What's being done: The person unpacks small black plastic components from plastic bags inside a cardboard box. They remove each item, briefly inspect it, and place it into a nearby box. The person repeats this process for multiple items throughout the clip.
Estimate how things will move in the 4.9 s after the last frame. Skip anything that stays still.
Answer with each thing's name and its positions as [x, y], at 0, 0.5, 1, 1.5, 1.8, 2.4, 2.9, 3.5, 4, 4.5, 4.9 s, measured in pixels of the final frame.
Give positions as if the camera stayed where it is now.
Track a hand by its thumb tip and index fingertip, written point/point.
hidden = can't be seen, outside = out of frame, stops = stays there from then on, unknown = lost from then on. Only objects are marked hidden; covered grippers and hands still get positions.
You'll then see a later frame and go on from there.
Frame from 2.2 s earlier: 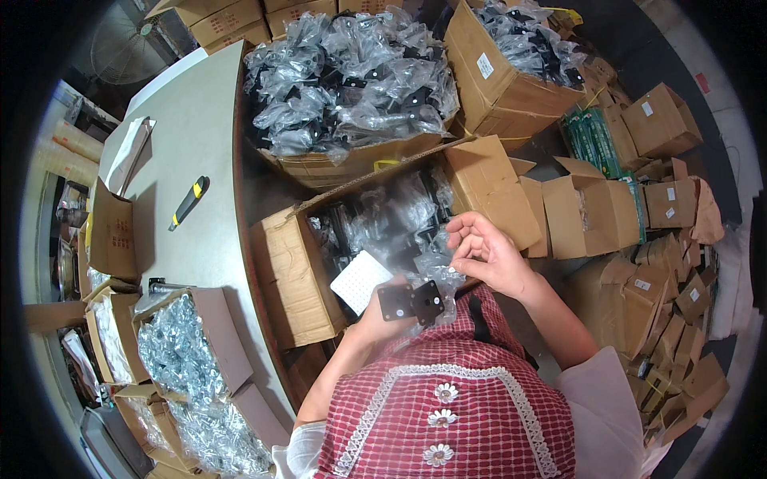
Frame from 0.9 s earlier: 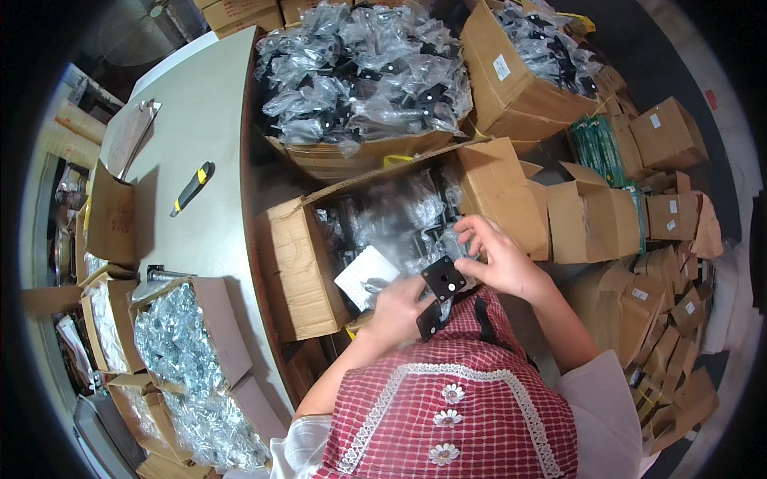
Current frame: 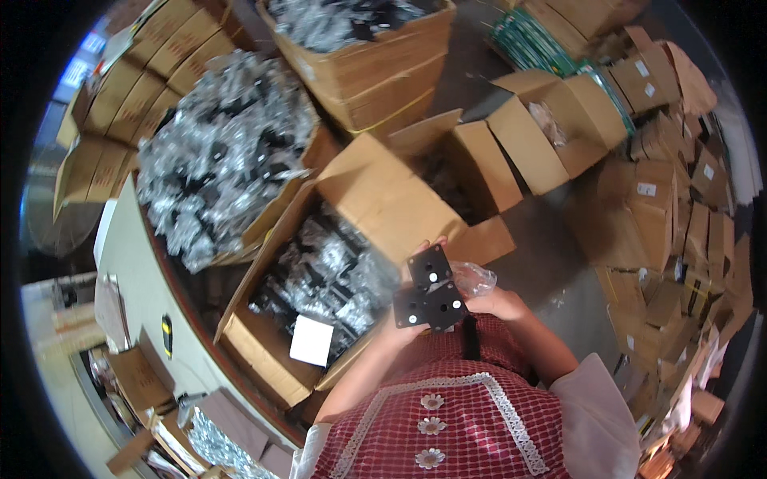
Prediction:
bunch of black square-plate legs in clear bags: [435, 291] [495, 237] [430, 203] hidden hidden hidden hidden hidden hidden hidden hidden
white sticker sheet: [312, 340] [312, 340] [312, 340] [312, 340] [312, 340] [307, 341] [317, 338] [306, 349] [304, 354] stops
left hand: [451, 310]/[432, 257] [512, 259]/[492, 227] [497, 285]/[487, 265] [499, 322]/[501, 311] [407, 347]/[408, 344] [326, 351]/[321, 340] [315, 327]/[312, 326] [312, 333]/[307, 333] [322, 285]/[314, 265] [315, 275]/[327, 258] [330, 290]/[330, 272]
right hand: [439, 302]/[429, 275] [481, 260]/[475, 244] [427, 207]/[433, 197] [450, 232]/[448, 223] [482, 196]/[479, 192] [315, 308]/[309, 310] [320, 309]/[313, 311] [324, 298]/[322, 295] [387, 272]/[386, 269] [416, 264]/[416, 263] [373, 285]/[373, 283]

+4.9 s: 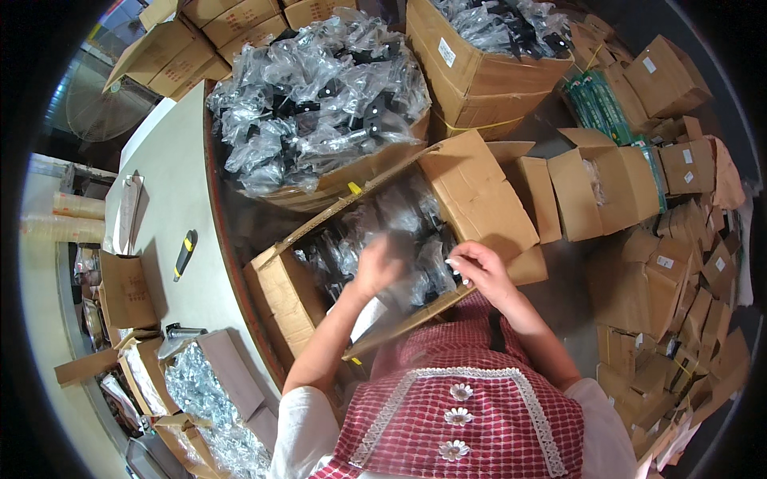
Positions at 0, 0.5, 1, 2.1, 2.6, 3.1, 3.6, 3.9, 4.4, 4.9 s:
black square-plate leg in clear bag: [399, 245] [410, 280] [426, 268] [419, 218] [403, 236] [405, 263] [431, 299] [444, 291] [434, 265] hidden
left hand: [400, 258]/[405, 241] [418, 286]/[421, 276] [407, 264]/[400, 242] [388, 237]/[388, 240] [377, 242]/[378, 255] [384, 253]/[400, 252] [407, 312]/[417, 303] [414, 306]/[417, 279] [447, 282]/[439, 278] [397, 292]/[396, 285]
right hand: [454, 262]/[452, 261] [421, 282]/[431, 275] [444, 275]/[447, 282] [447, 215]/[445, 225] [425, 236]/[425, 243] [418, 260]/[421, 270] [445, 304]/[459, 306] [454, 297]/[468, 303] [480, 265]/[478, 278] [428, 247]/[423, 238]

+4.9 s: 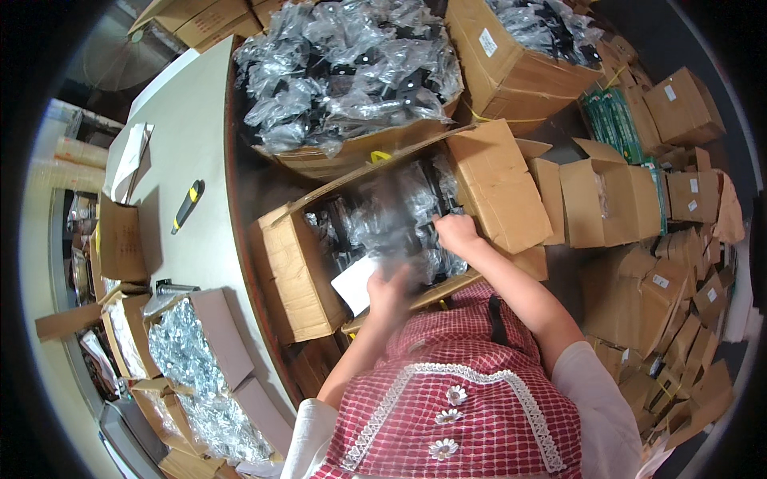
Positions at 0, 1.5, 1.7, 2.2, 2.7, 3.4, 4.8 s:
pair of black square-plate legs in clear bags: hidden [469, 266] [463, 271] [437, 278] [381, 283] [349, 289] [362, 286]
left hand: [410, 266]/[408, 260] [461, 284]/[475, 270] [453, 289]/[467, 275] [435, 295]/[439, 279] [405, 293]/[395, 285] [374, 301]/[365, 296] [376, 296]/[367, 286]
right hand: [441, 228]/[437, 219] [483, 252]/[485, 235] [475, 259]/[481, 241] [459, 250]/[467, 236] [416, 223]/[417, 219] [428, 245]/[430, 241] [469, 257]/[468, 255]

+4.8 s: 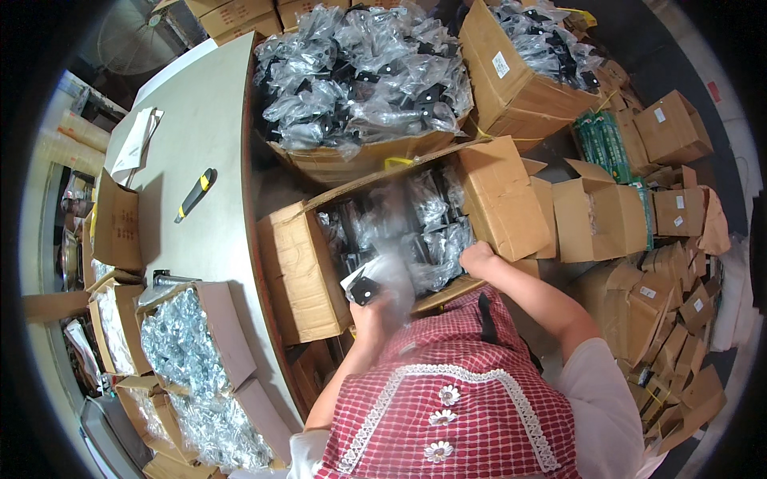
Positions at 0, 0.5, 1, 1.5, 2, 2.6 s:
pair of black square-plate legs in clear bags: [374, 286] [386, 280] [425, 246] [444, 264] [442, 260] [467, 285]
black square-plate leg in clear bag: hidden [473, 249] [467, 266] [474, 273] [473, 268] [496, 307]
left hand: [388, 296]/[379, 287] [403, 288]/[400, 283] [440, 256]/[444, 233] [467, 280]/[472, 263] [465, 283]/[465, 262] [495, 301]/[498, 287]
right hand: [471, 265]/[469, 263] [482, 246]/[485, 244] [483, 272]/[483, 269] [489, 251]/[485, 252] [492, 262]/[482, 238] [504, 295]/[507, 253]

